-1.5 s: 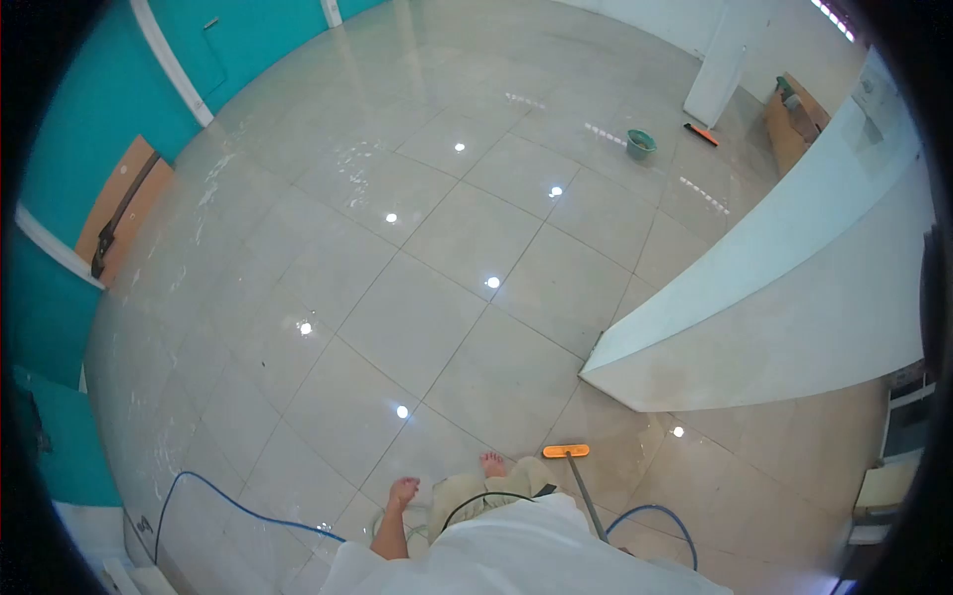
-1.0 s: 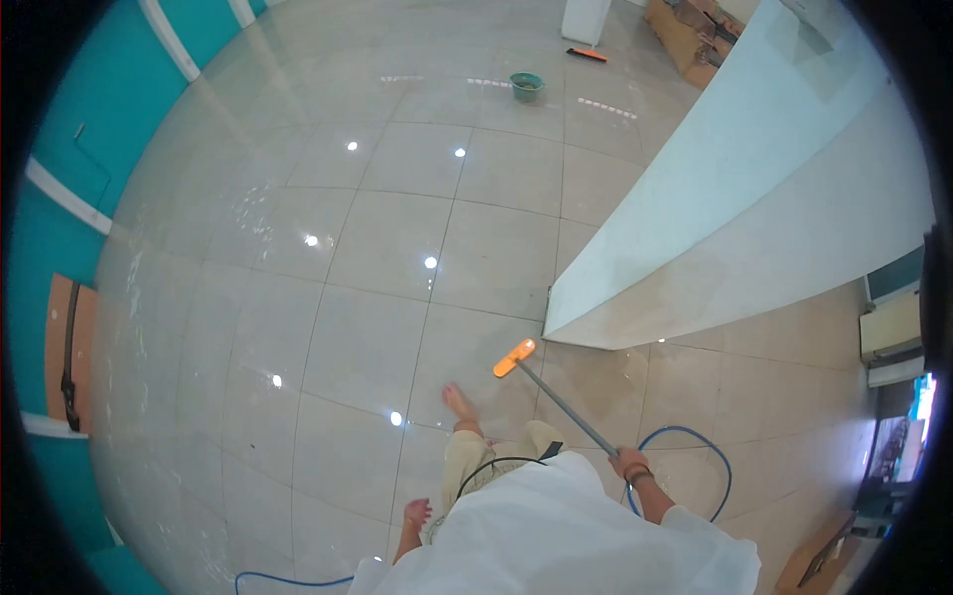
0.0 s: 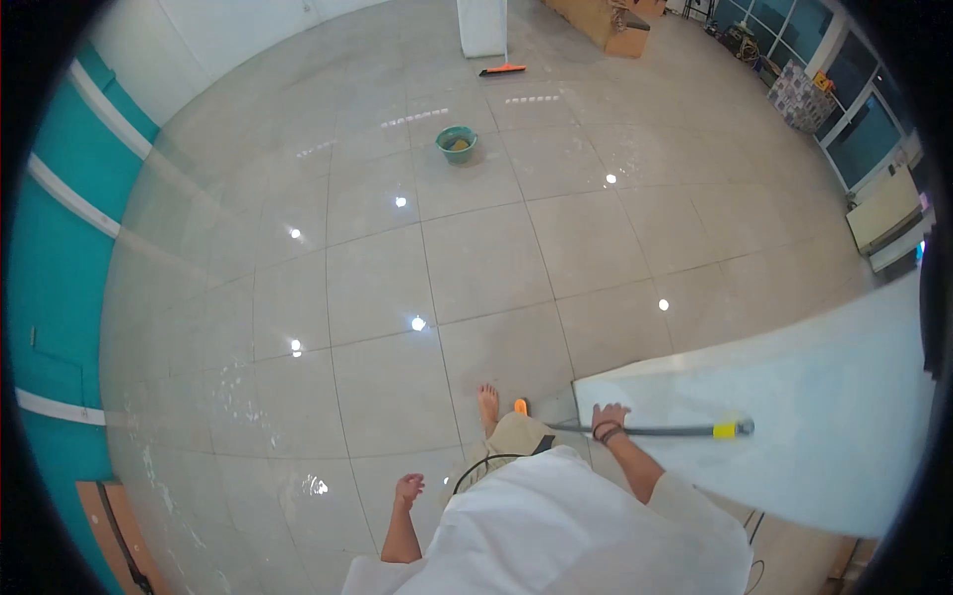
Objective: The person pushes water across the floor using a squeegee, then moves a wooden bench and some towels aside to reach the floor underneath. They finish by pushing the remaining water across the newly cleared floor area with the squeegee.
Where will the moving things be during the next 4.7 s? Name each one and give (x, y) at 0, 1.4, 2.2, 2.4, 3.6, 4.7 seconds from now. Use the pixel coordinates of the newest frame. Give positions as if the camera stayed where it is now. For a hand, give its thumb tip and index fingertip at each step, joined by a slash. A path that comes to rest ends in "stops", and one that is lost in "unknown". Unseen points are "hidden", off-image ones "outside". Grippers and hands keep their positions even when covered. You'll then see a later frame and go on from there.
orange scrub brush with grey handle: (633, 431) hidden hidden hidden (477, 14) hidden
orange and black floor squeegee with pale blue handle: (505, 49) (505, 49) (505, 49) (505, 49) (522, 54) (417, 44)
left hand: (419, 472)/(420, 472) (449, 153)/(449, 162) (453, 74)/(453, 79) (472, 74)/(472, 80) (492, 51)/(495, 54) (382, 43)/(384, 46)
right hand: (598, 412)/(600, 402) (577, 133)/(576, 135) (559, 87)/(560, 91) (557, 67)/(556, 70) (503, 19)/(502, 21) (418, 6)/(422, 8)

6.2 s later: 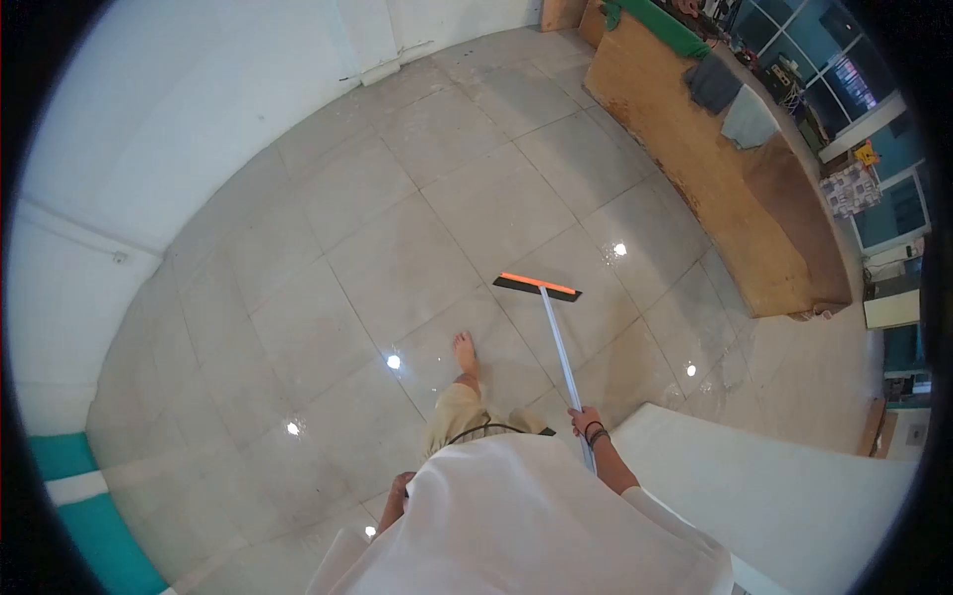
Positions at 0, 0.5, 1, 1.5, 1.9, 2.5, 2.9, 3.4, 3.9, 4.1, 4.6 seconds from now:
orange and black floor squeegee with pale blue handle: (564, 361) (561, 293) (586, 168) (567, 72) (540, 19) (516, 24) (510, 31) (483, 57) (508, 15) (507, 14) (478, 36)
left hand: (424, 468)/(425, 465) (380, 230)/(383, 233) (436, 207)/(435, 215) (470, 79)/(471, 86) (541, 7)/(549, 15) (502, 5)/(509, 10) (494, 20)/(503, 26) (452, 35)/(463, 52) (491, 12)/(493, 12) (493, 8)/(494, 8) (472, 34)/(480, 37)
right hand: (567, 408)/(571, 414) (558, 353)/(565, 363) (587, 189)/(590, 196) (564, 72)/(566, 74) (539, 28)/(539, 31) (515, 39)/(518, 42) (506, 42)/(512, 44) (475, 65)/(483, 69) (510, 21)/(511, 26) (507, 21)/(509, 26) (476, 48)/(482, 49)

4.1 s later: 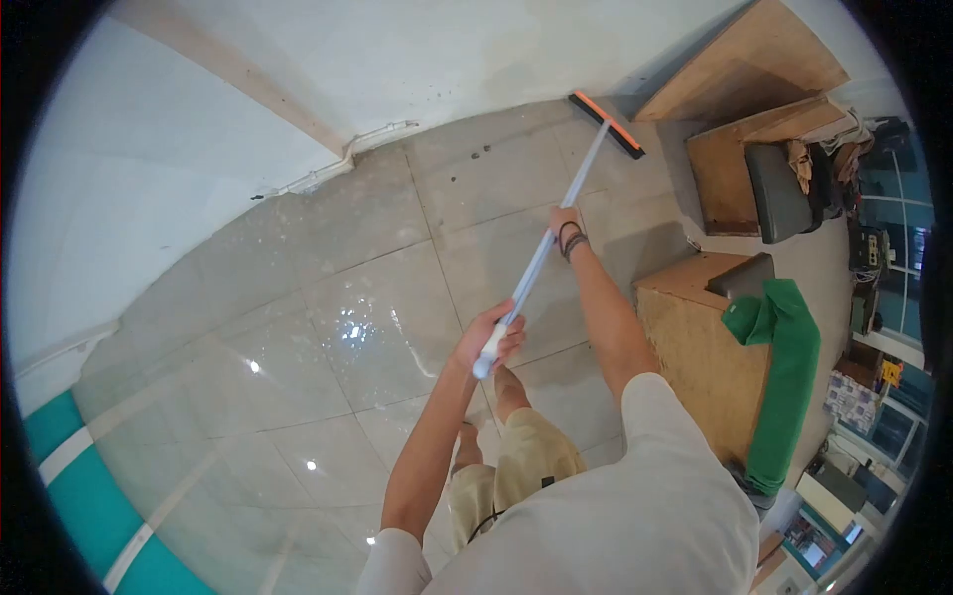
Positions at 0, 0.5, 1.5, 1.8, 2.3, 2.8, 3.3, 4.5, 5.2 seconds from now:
orange and black floor squeegee with pale blue handle: (554, 231) (450, 338) (456, 350) (480, 296) (406, 334) (412, 330) (428, 409) (390, 407) (331, 405)
left hand: (505, 297)/(504, 327) (415, 472)/(434, 457) (418, 487)/(428, 492) (461, 424)/(468, 432) (431, 456)/(445, 470) (442, 450)/(449, 447) (456, 535)/(465, 530) (405, 549)/(415, 540) (357, 520)/(367, 504)
right hand: (551, 203)/(551, 212) (443, 342)/(460, 330) (454, 347)/(470, 340) (480, 294)/(495, 287) (410, 339)/(422, 323) (418, 331)/(430, 316) (439, 409)/(447, 394) (402, 424)/(415, 408) (346, 407)/(356, 398)

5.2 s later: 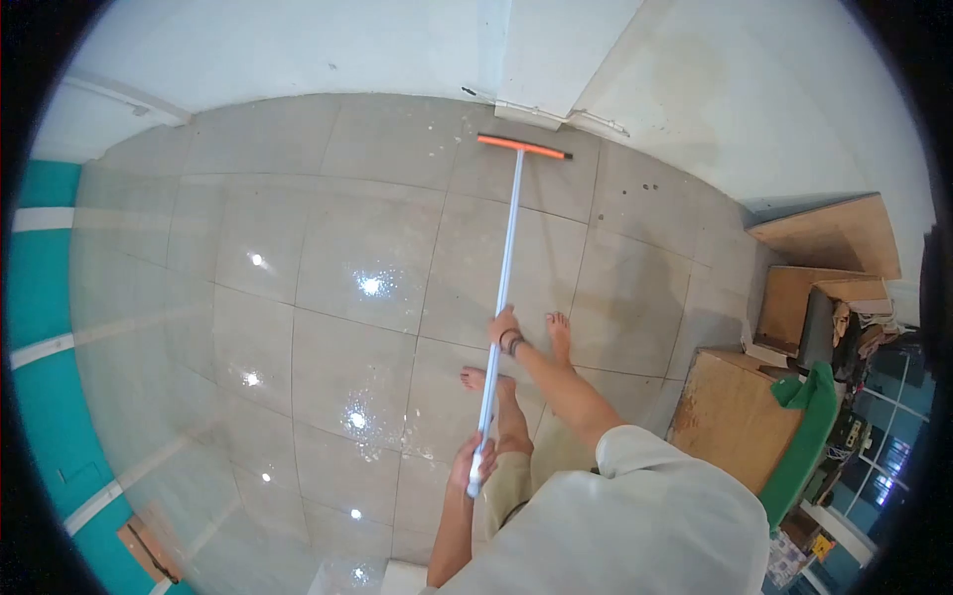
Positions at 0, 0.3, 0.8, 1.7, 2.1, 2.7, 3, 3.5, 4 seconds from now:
orange and black floor squeegee with pale blue handle: (502, 297) (446, 422) (461, 350) (417, 467) (385, 412) (392, 229) (385, 251) (322, 410) (396, 324)
left hand: (477, 432)/(491, 418) (414, 577)/(426, 564) (417, 481)/(421, 492) (370, 591)/(379, 581) (357, 549)/(368, 554) (363, 345)/(373, 347) (351, 366)/(368, 355) (280, 535)/(291, 532) (344, 453)/(354, 456)
right hand: (492, 313)/(504, 310) (430, 457)/(449, 450) (449, 358)/(455, 363) (396, 499)/(413, 494) (372, 445)/(390, 439) (387, 239)/(401, 240) (385, 263)/(401, 263) (311, 442)/(325, 444) (387, 353)/(403, 357)

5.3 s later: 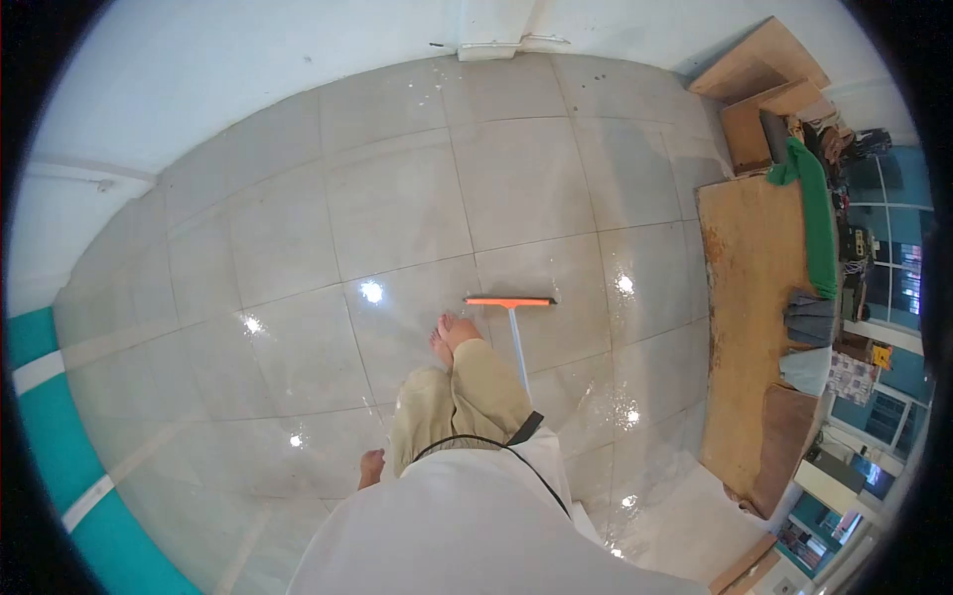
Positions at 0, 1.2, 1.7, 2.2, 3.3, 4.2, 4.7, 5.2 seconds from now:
orange and black floor squeegee with pale blue handle: (520, 357) (619, 250) (574, 390) (649, 306) (610, 453) (707, 274) (730, 196) (734, 206)
left hand: (383, 449)/(382, 449) (436, 402)/(435, 403) unknown
right hand: (439, 319)/(447, 316) (635, 329)/(632, 340) (569, 544)/(569, 552) (648, 384)/(643, 392) (594, 554)/(591, 562) (700, 329)/(694, 336) (726, 219)/(723, 223) (740, 241)/(736, 238)

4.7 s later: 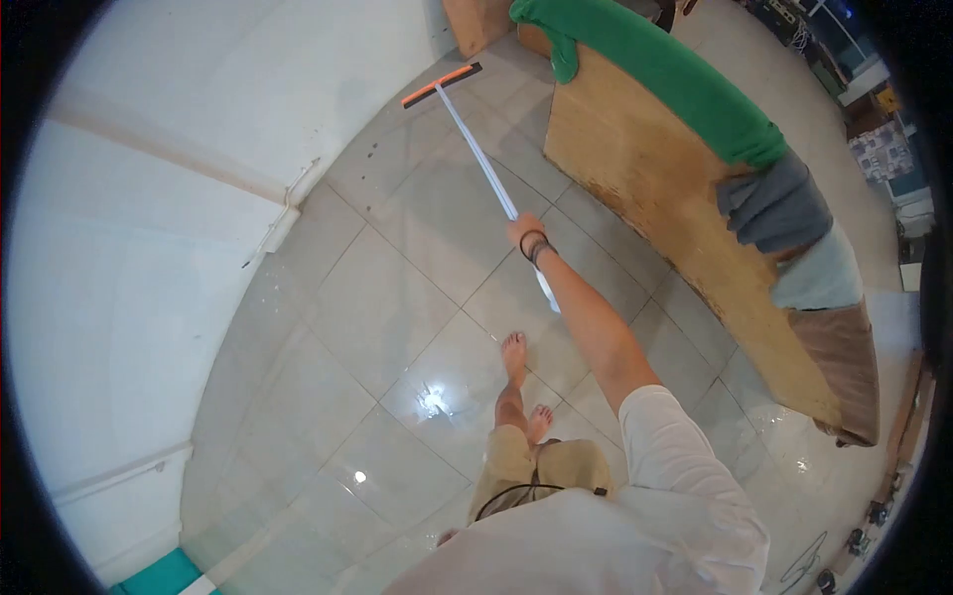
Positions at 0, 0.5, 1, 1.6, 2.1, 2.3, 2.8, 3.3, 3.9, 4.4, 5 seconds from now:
orange and black floor squeegee with pale blue handle: (494, 180) (510, 185) (569, 288) (674, 388) (676, 489) (646, 484) (546, 359) (584, 506) (573, 593) (479, 502) outside
left hand: (455, 526)/(451, 522) (502, 203)/(523, 180) (554, 313)/(557, 305) (666, 418)/(666, 411) (666, 537)/(667, 531) (639, 532)/(640, 528) (536, 362)/(539, 350) (571, 532)/(574, 529) outside (474, 482)/(476, 474) outside
right hand: (511, 215)/(519, 220) (543, 232)/(532, 235) (617, 358)/(603, 343) (718, 468)/(708, 458) (694, 594)/(687, 582) (667, 593)/(658, 580) (592, 426)/(580, 407) outside/(593, 584) outside (516, 558)/(507, 542) outside

